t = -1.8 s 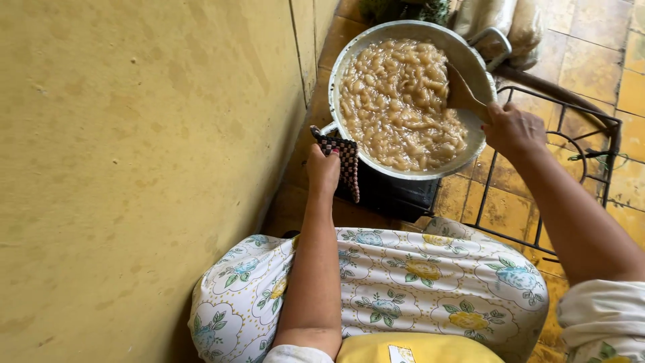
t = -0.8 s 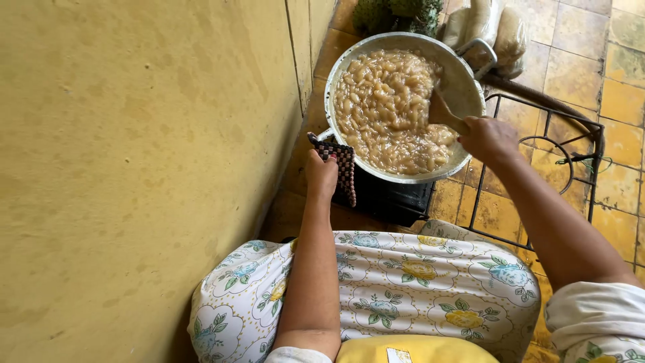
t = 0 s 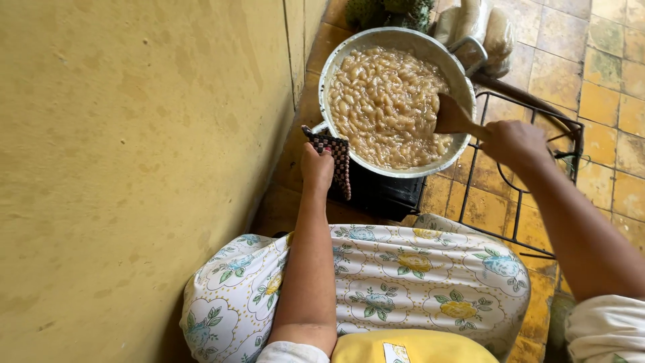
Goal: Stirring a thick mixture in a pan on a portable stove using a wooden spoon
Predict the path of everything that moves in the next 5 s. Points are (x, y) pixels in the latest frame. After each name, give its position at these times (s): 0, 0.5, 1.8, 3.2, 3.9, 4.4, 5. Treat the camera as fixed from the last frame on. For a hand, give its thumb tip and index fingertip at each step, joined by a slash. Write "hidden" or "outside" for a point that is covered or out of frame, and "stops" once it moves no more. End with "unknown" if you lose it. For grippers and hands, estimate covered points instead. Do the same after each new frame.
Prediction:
wooden spoon: (466, 123) (424, 105) (417, 114) (386, 170) (397, 103) (437, 162) (464, 97)
black and pink checkered pot holder: (335, 155) (335, 152) (330, 154) (251, 169) (233, 183) (243, 175) (245, 179)
left hand: (326, 150)/(316, 148) (328, 150)/(315, 146) (324, 149)/(311, 145) (248, 168)/(235, 145) (228, 191)/(211, 161) (239, 181)/(220, 154) (236, 190)/(220, 161)
right hand: (487, 147)/(492, 142) (458, 130)/(456, 112) (432, 129)/(435, 129) (409, 187)/(412, 187) (404, 119)/(409, 122) (462, 164)/(471, 166) (480, 127)/(480, 115)

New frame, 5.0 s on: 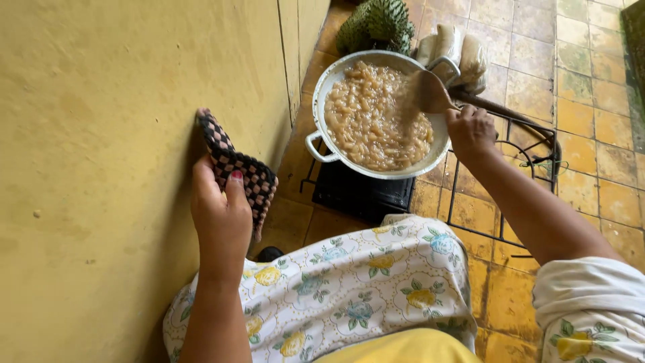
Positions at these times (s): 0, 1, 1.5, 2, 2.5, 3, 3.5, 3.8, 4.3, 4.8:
wooden spoon: (441, 103) (405, 71) (391, 68) (455, 81) (473, 106) (474, 118) (467, 140) (457, 121) (439, 161) (432, 150)
black and pink checkered pot holder: (243, 171) (252, 180) (256, 177) (264, 176) (267, 177) (267, 175) (269, 178) (268, 179) (263, 180) (262, 185)
left hand: (235, 181)/(221, 156) (245, 191)/(234, 161) (251, 190)/(239, 166) (260, 189)/(246, 166) (260, 191)/(247, 166) (262, 189)/(248, 165) (264, 190)/(251, 168) (261, 191)/(246, 168) (256, 192)/(243, 168) (254, 193)/(242, 169)
right hand: (458, 129)/(457, 118) (444, 66)/(429, 60) (412, 66)/(413, 63) (483, 91)/(481, 86) (490, 111)/(499, 121) (490, 127)/(489, 127) (491, 145)/(498, 158) (486, 133)/(495, 133) (479, 165)/(469, 162) (471, 160)/(463, 157)

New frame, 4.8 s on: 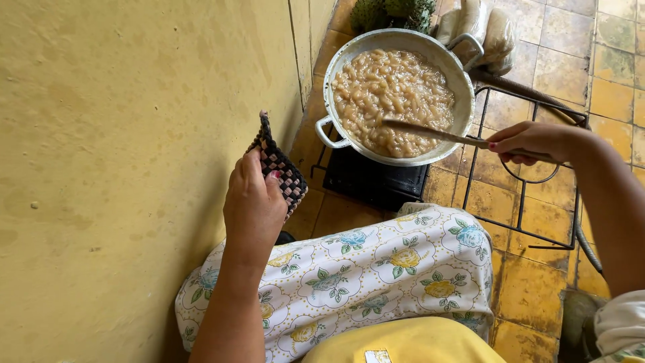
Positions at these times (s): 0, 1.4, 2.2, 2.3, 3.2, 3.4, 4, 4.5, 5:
wooden spoon: (453, 138) (440, 110) (468, 64) (461, 55) (438, 49) (419, 58) (461, 88) (505, 112) (456, 125)
black and pink checkered pot holder: (280, 169) (284, 175) (286, 174) (287, 172) (281, 174) (278, 173) (279, 172) (280, 175) (297, 168)
left hand: (272, 177)/(261, 154) (276, 186)/(262, 162) (279, 185)/(269, 163) (279, 185)/(270, 164) (277, 188)/(267, 167) (275, 187)/(264, 167) (271, 184)/(263, 166) (269, 181)/(258, 158) (285, 172)/(279, 150)
right hand: (494, 148)/(486, 146) (462, 125)/(461, 130) (489, 76)/(493, 61) (486, 68)/(486, 47) (465, 61)/(464, 38) (441, 71)/(441, 49) (487, 80)/(481, 82) (541, 112)/(548, 120) (487, 132)/(480, 131)

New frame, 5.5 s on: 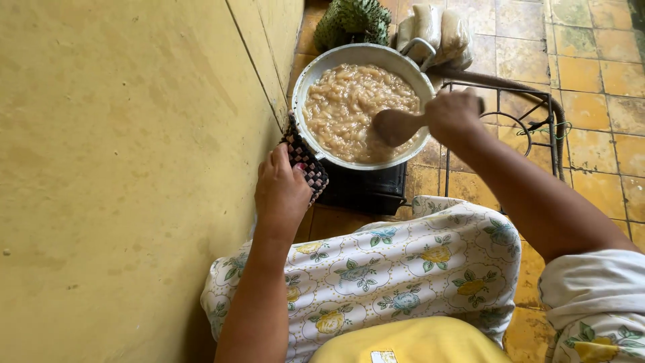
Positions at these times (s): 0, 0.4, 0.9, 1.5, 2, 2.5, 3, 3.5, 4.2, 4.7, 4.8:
wooden spoon: (418, 121) (391, 119) (375, 116) (391, 99) (387, 100) (403, 104) (404, 99) (392, 129) (400, 123) (415, 141) (409, 144)
black and pink checkered pot holder: (303, 161) (299, 131) (269, 143) (263, 157) (275, 153) (284, 150) (275, 144) (282, 145) (287, 142) stops
left hand: (296, 169)/(288, 150) (293, 134)/(278, 114) (263, 146)/(248, 127) (255, 159)/(241, 140) (269, 155)/(253, 135) (277, 152)/(263, 131) (268, 147)/(253, 127) (274, 141)/(268, 127) (283, 140)/(277, 125) stops
right hand: (443, 117)/(444, 121) (419, 124)/(413, 122) (399, 115)/(392, 111) (410, 104)/(413, 110) (413, 120)/(402, 109) (424, 117)/(416, 108) (433, 113)/(424, 102) (413, 143)/(404, 132) (425, 129)/(426, 123) (440, 130)/(431, 129) (434, 138)/(423, 137)

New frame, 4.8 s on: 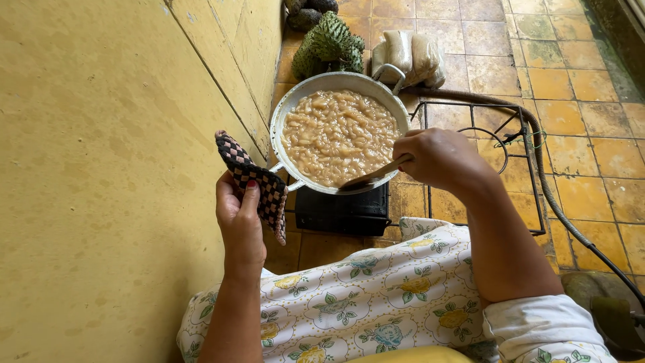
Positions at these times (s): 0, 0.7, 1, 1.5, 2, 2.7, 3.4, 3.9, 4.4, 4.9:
wooden spoon: (383, 171) (349, 161) (367, 160) (367, 185) (331, 174) (346, 148) (338, 140) (349, 162) (321, 153) (332, 129)
black and pink checkered pot holder: (258, 179) (258, 183) (246, 186) (260, 194) (286, 189) (292, 185) stops
left hand: (257, 183)/(249, 168) (257, 185)/(247, 170) (247, 187)/(235, 173) (253, 195)/(241, 190) (277, 188)/(269, 187) (284, 186)/(281, 186) (280, 188)/(272, 186) stops
right hand: (406, 164)/(396, 163) (366, 164)/(368, 158) (386, 157)/(386, 151) (394, 180)/(390, 168) (344, 190)/(343, 184) (371, 131)/(368, 126) (359, 143)/(363, 145) (375, 143)/(370, 134) (340, 170)/(344, 167) (357, 119)/(350, 113)

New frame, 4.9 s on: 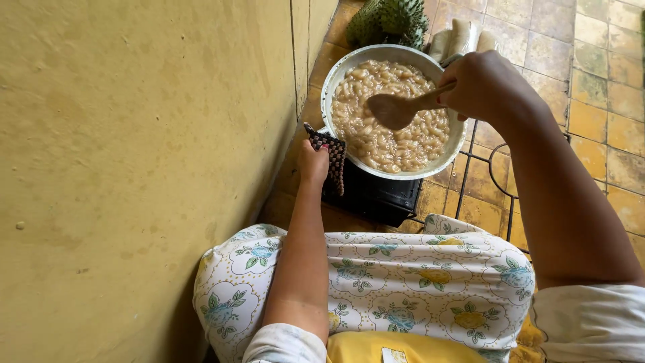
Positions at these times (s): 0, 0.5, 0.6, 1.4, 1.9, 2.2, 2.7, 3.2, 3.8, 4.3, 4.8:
wooden spoon: (415, 104) (362, 126) (368, 113) (407, 158) (389, 109) (428, 112) (417, 152) (424, 111) (442, 135) (438, 115) (433, 152)
right hand: (448, 102)/(439, 94) (375, 141)/(382, 142) (378, 129)/(385, 134) (432, 152)/(433, 145) (407, 123)/(410, 128) (452, 110)/(457, 104) (441, 154)/(434, 152) (449, 101)/(447, 105) (464, 142)/(448, 138) (479, 111)/(467, 114) (458, 152)/(445, 153)

